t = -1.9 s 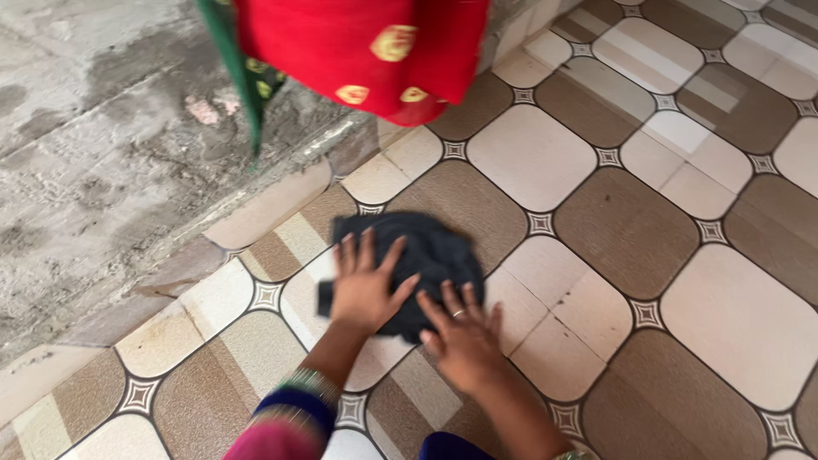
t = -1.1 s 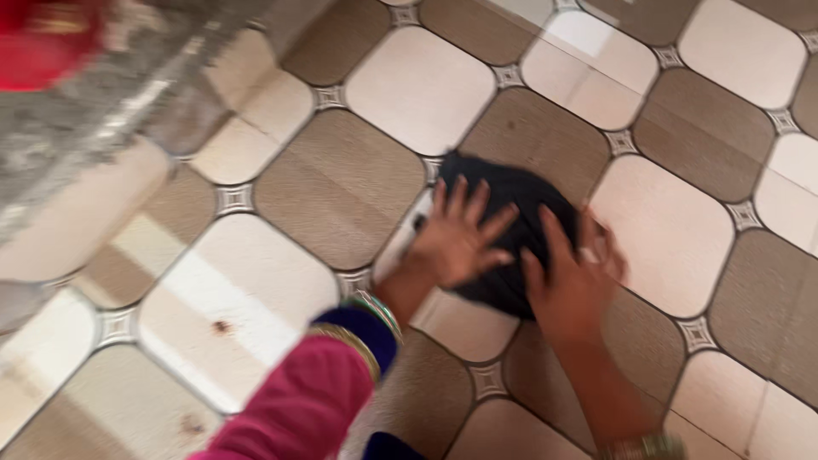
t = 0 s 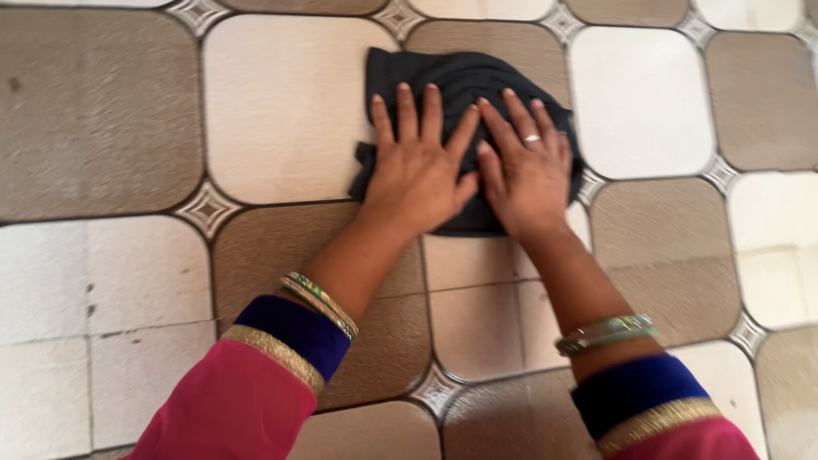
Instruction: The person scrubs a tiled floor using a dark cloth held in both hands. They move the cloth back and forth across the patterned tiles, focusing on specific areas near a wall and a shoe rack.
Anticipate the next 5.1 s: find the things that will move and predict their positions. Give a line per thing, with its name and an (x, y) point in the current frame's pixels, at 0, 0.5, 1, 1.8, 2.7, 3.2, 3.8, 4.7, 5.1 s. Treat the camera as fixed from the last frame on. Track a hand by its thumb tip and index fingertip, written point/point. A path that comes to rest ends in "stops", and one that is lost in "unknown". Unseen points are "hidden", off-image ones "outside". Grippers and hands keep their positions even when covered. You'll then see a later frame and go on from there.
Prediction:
dark cloth: (467, 134) (465, 386) (566, 219) (627, 381) (672, 326) (708, 392) outside outside outside
left hand: (474, 178)/(473, 102) (462, 434)/(474, 370) (566, 261)/(576, 191) (620, 417)/(659, 357) (652, 349)/(681, 293) (687, 402)/(710, 347) outside outside outside
right hand: (483, 149)/(485, 103) (466, 420)/(482, 372) (580, 240)/(591, 195) (606, 421)/(659, 385) (633, 404)/(694, 303) (693, 458)/(755, 389) outside outside/(796, 454) outside

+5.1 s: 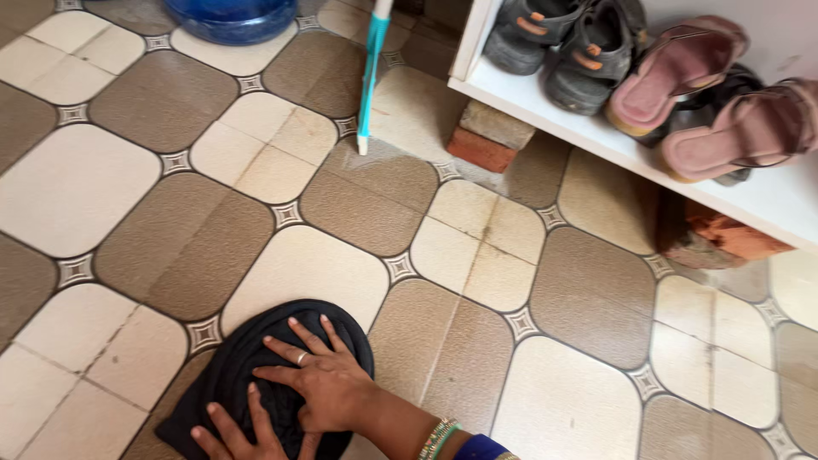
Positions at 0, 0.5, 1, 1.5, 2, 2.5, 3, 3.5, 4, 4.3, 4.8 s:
dark cloth: (268, 381) (386, 273) (429, 242) (294, 372) (422, 330) (443, 269) (245, 335) outside (43, 398) (163, 376) outside
left hand: (320, 421)/(253, 387) (415, 323)/(378, 270) (445, 280)/(425, 221) (295, 419)/(274, 359) (434, 376)/(414, 314) (451, 301)/(435, 249) (243, 374)/(204, 330) outside (92, 423)/(8, 412) (180, 427)/(130, 391) outside
right hand: (311, 422)/(259, 373) (422, 289)/(390, 258) (451, 250)/(434, 209) (311, 401)/(296, 341) (455, 354)/(434, 304) (462, 286)/(449, 239) (271, 360)/(234, 305) outside (96, 379)/(16, 380) (216, 368)/(161, 346) outside

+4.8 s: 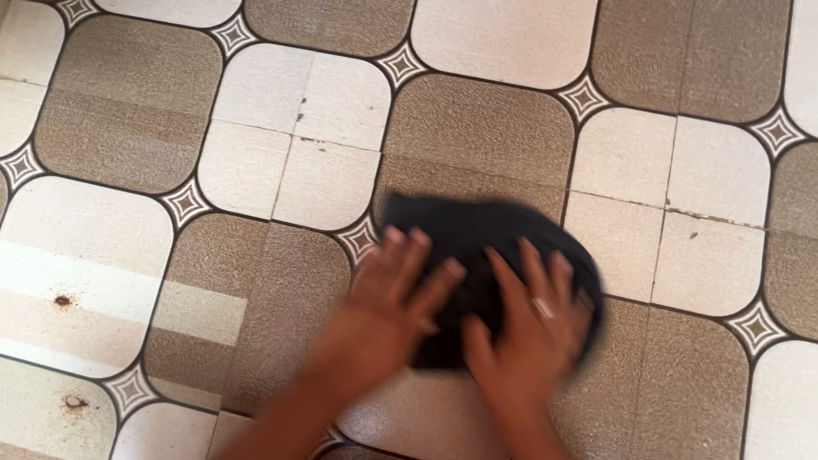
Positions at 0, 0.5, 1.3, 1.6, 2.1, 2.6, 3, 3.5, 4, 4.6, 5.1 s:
dark cloth: (483, 279) (324, 237) (492, 363) (323, 234) (228, 386) (242, 352) (60, 286) outside (108, 369) outside (133, 368)
left hand: (437, 327)/(455, 264) (318, 292)/(285, 241) (524, 450)/(548, 383) (389, 276)/(369, 212) outside/(275, 411) (311, 396)/(301, 301) (134, 289)/(86, 220) outside (176, 333)/(111, 282) outside/(129, 445) (177, 361)/(116, 312)
right hand: (477, 324)/(495, 257) (351, 264)/(313, 210) (516, 430)/(550, 364) (410, 306)/(403, 245) outside/(333, 423) (330, 427)/(307, 330) (146, 313)/(106, 238) outside (135, 323)/(142, 284) outside/(152, 449) (172, 378)/(143, 305)

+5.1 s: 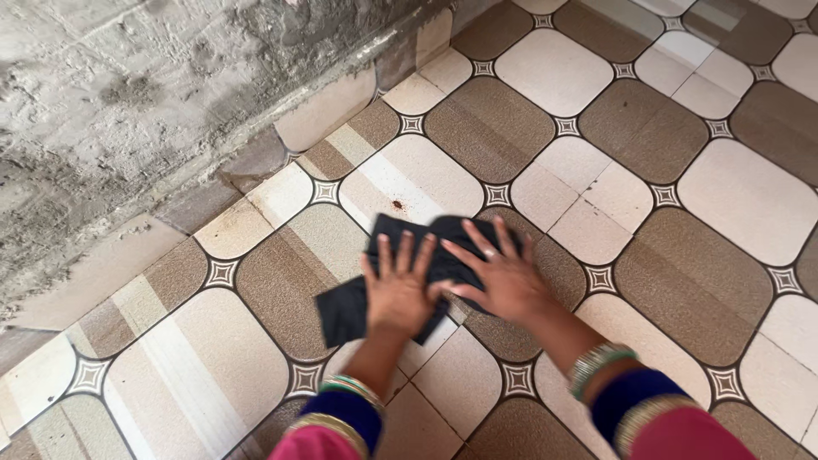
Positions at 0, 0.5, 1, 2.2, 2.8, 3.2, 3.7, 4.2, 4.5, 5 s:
dark cloth: (422, 271) (447, 400) (446, 416) (441, 363) (441, 150) (450, 175) (293, 284) (457, 184) (498, 287) (519, 193)
left hand: (454, 284)/(433, 233) (483, 433)/(473, 374) (428, 376)/(418, 373) (466, 393)/(476, 362) (478, 179)/(474, 138) (476, 227)/(472, 178) (303, 317)/(304, 289) (485, 245)/(491, 198) (504, 368)/(521, 322) (534, 245)/(557, 199)
right hand: (450, 291)/(449, 240) (516, 441)/(481, 383) (483, 362)/(474, 380) (479, 439)/(477, 382) (482, 181)/(482, 151) (480, 230)/(482, 199) (311, 330)/(315, 287) (489, 250)/(497, 218) (536, 354)/(558, 345) (559, 202)/(592, 182)

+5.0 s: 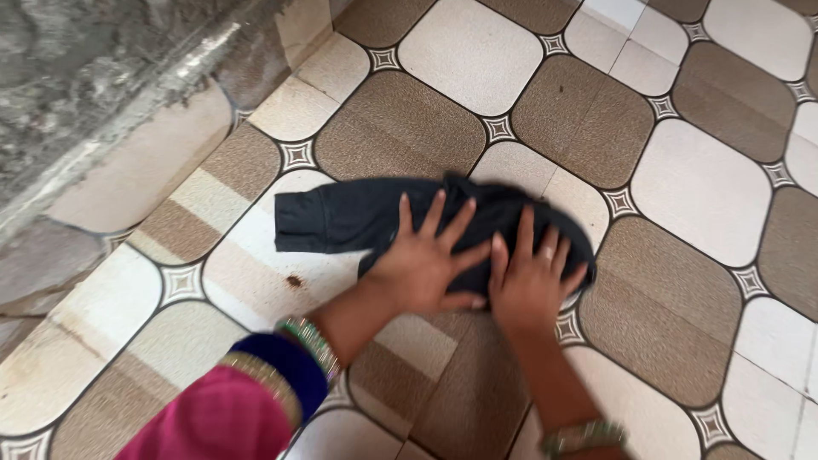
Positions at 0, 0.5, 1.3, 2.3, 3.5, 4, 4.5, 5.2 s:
dark cloth: (447, 236) (465, 184) (469, 38) (567, 33) outside outside outside outside
left hand: (477, 306)/(494, 240) (505, 236)/(508, 180) (514, 63)/(500, 28) (600, 72)/(603, 30) (614, 2)/outside (611, 8)/outside (612, 7)/outside outside
right hand: (497, 241)/(531, 209) (509, 184)/(535, 151) (502, 23)/outside (609, 39)/(628, 24) outside outside outside outside

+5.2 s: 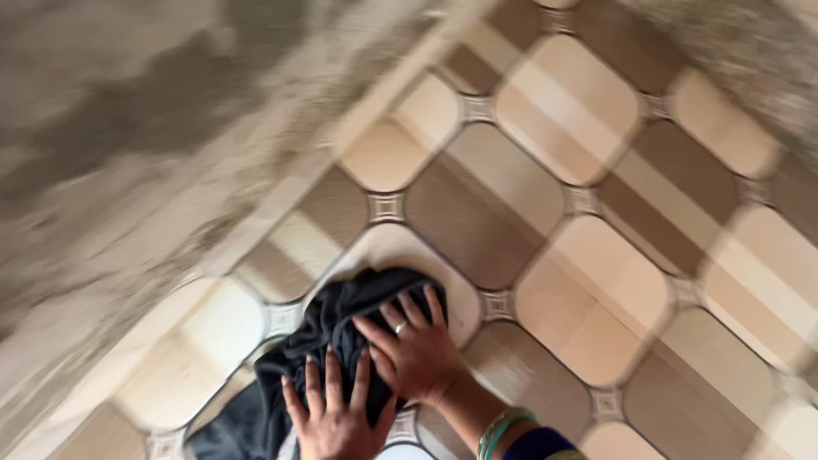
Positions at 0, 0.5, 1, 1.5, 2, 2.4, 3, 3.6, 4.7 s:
dark cloth: (326, 364) (305, 362) (499, 268) (401, 228) (396, 177) (482, 247) (485, 99) (499, 107) (612, 155)
left hand: (398, 395)/(368, 348) (381, 355)/(310, 349) (563, 321)/(530, 262) (433, 221)/(373, 220) (434, 172)/(377, 161) (485, 276)/(479, 258) (557, 143)/(487, 87) (550, 156)/(493, 103) (654, 220)/(620, 150)
right hand: (374, 350)/(359, 313) (345, 315)/(319, 285) (561, 267)/(565, 227) (405, 198)/(400, 139) (392, 144)/(381, 102) (499, 235)/(506, 190) (496, 72)/(506, 16) (509, 87)/(523, 36) (625, 130)/(655, 78)

